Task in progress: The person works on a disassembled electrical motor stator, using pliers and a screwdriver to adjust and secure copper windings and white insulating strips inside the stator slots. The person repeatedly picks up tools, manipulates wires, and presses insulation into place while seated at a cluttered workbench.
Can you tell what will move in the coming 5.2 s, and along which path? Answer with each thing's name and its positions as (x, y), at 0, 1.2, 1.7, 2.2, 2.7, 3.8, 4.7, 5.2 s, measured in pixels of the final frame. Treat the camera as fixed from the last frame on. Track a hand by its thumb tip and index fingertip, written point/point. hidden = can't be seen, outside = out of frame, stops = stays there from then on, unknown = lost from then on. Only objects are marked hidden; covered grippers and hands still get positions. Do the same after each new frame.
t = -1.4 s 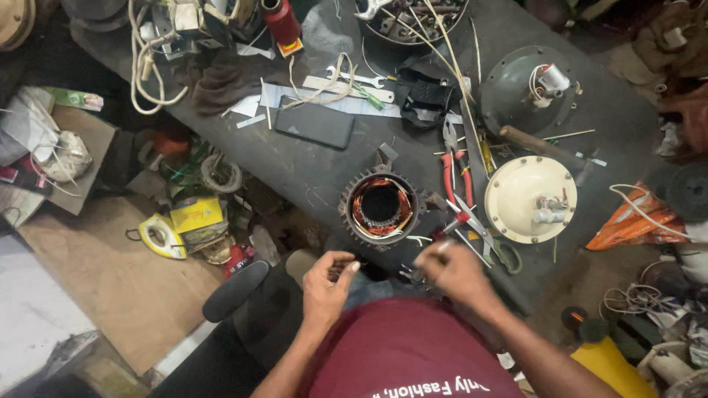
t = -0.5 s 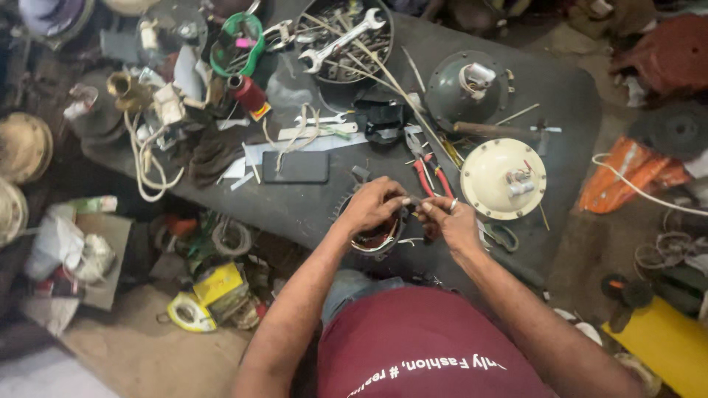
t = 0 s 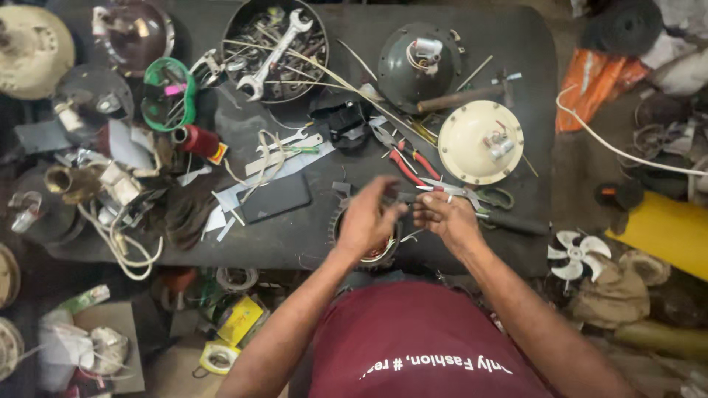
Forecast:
motor stator with copper windings: (365, 227) (376, 234) (384, 232) (381, 228) (376, 224) (357, 226) (355, 235) (355, 235)
left hand: (402, 207)/(396, 183) (417, 221)/(423, 206) (417, 218)/(421, 213) (424, 221)/(427, 213) (425, 217)/(428, 208) (391, 221)/(390, 213) (402, 237)/(407, 227) (447, 271)/(449, 260)
right hand: (428, 199)/(420, 200) (433, 221)/(434, 217) (442, 230)/(429, 222) (444, 220)/(442, 219) (437, 226)/(436, 226) (408, 225)/(404, 217) (465, 185)/(455, 183) (410, 219)/(410, 226)

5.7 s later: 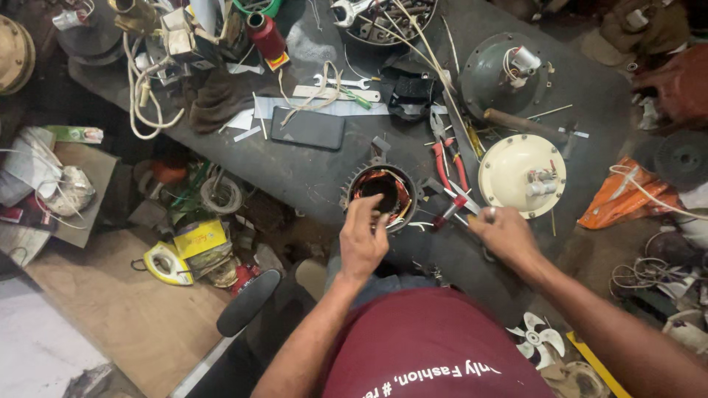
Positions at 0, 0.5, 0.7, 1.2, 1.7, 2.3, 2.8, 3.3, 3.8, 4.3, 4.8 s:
motor stator with copper windings: (381, 197) (376, 208) (367, 210) (375, 202) (390, 196) stops
left hand: (385, 216)/(379, 196) (404, 215)/(411, 209) (395, 205)/(397, 197) (396, 203)/(403, 195) (399, 202)/(417, 197) (397, 214)/(406, 202) (397, 206)/(403, 206) (405, 193)/(409, 200) (392, 198)/(410, 196) (402, 200)/(410, 194) (398, 191)/(415, 195)
right hand: (474, 225)/(480, 232) (450, 217)/(450, 199) (420, 200)/(414, 196) (418, 245)/(412, 241) (461, 215)/(456, 214) (445, 236)/(442, 232) (404, 212)/(413, 205) (407, 209)/(415, 206) (407, 208)/(415, 206) (413, 210)/(415, 205) (404, 211)/(420, 203)

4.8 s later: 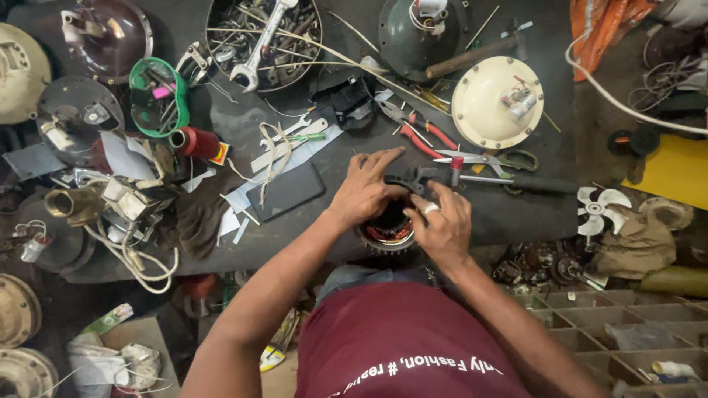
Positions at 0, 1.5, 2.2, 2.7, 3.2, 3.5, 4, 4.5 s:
motor stator with copper windings: (388, 216) (388, 203) (401, 199) (402, 200) (400, 192) (403, 197) stops
left hand: (390, 199)/(406, 192) (368, 211)/(346, 189) (375, 213)/(356, 189) (434, 253)/(398, 226) (425, 233)/(408, 216) (429, 232)/(407, 219) (428, 234)/(408, 220) (424, 234)/(409, 218)
right hand: (408, 211)/(415, 196) (430, 205)/(421, 199) (455, 212)/(411, 205) (455, 218)/(424, 205) (453, 230)/(431, 225) (448, 188)/(448, 194) (465, 168)/(462, 173) (473, 159)/(470, 165)

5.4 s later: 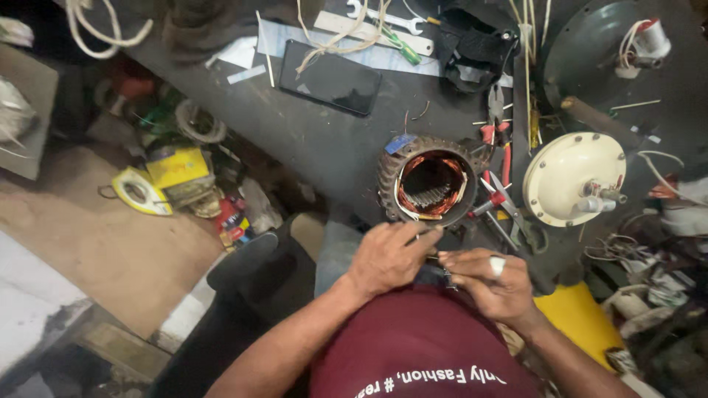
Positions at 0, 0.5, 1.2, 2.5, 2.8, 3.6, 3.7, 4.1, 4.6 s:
motor stator with copper windings: (428, 181) (428, 181) (428, 181) (428, 181) (428, 181) (428, 181) (423, 189) (418, 193) (418, 193)
short white insulating sleeve: (521, 189) (521, 189) (521, 189) (485, 144) (513, 240) (493, 240) (478, 216) (441, 189) (450, 187)
left hand: (428, 253)/(438, 232) (386, 251)/(392, 245) (372, 257)/(372, 256) (412, 211)/(421, 204) (427, 217)/(432, 185) (426, 200)/(431, 157) (415, 192)/(412, 179) (405, 186)/(415, 175) (393, 216)/(407, 211)
right hand: (454, 277)/(452, 271) (434, 246)/(421, 236) (437, 231)/(436, 223) (475, 164)/(478, 161) (490, 258)/(495, 249) (458, 231)/(458, 222) (446, 223)/(450, 213) (431, 203)/(429, 193) (432, 206)/(427, 205)

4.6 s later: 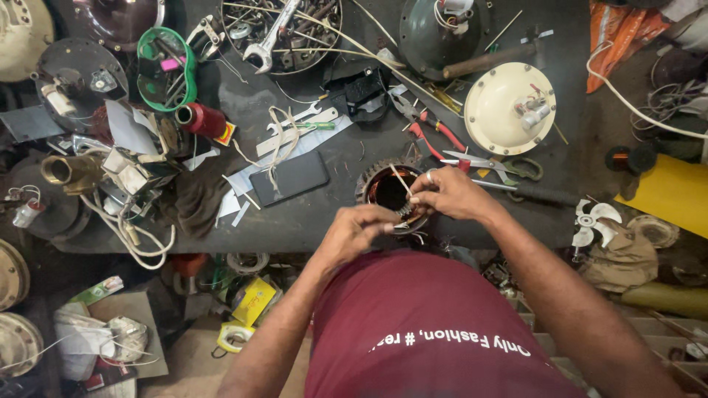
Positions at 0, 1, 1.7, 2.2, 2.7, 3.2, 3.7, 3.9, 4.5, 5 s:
short white insulating sleeve: (402, 181) (385, 196) (487, 160) (456, 116) (444, 112) stops
long white insulating sleeve: (375, 23) (375, 23) (375, 23) (375, 23) (375, 23) (388, 19) (442, 6) (485, 136) (476, 182) (481, 199)
left hand: (388, 227)/(395, 217) (368, 189)/(366, 180) (404, 221)/(413, 219) (411, 196)/(416, 194) (410, 173)/(413, 172) (407, 171)/(410, 171) (396, 167)/(399, 166) (392, 176)/(396, 175) (411, 212)/(370, 185) (426, 204)/(362, 164)
right hand: (414, 199)/(412, 201) (400, 210)/(399, 202) (495, 173)/(495, 170) (467, 140)/(469, 135) (495, 39)/(497, 31) (414, 15)/(414, 7) outside (492, 111)/(492, 104) (503, 202)/(496, 184) (499, 220)/(485, 208)

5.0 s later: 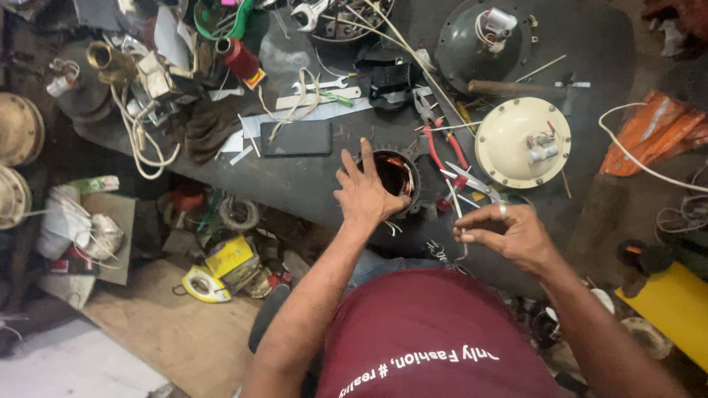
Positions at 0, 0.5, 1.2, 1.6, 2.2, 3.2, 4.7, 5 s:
long white insulating sleeve: (459, 216) (453, 224) (455, 217) (442, 217) (445, 214) (434, 222) (445, 194) (486, 197)
left hand: (406, 202)/(361, 141) (406, 204)/(368, 140) (402, 202)/(371, 147) (402, 202)/(373, 147) (401, 210)/(368, 162) (407, 202)/(402, 179) (426, 209)/(430, 194) (494, 211)/(497, 190)
right hand: (466, 238)/(457, 223) (448, 224)/(441, 218) (440, 207)/(438, 207) (418, 193)/(418, 193) (426, 196)/(423, 195) (431, 193)/(425, 192) (480, 191)/(473, 184) (495, 204)/(496, 190)

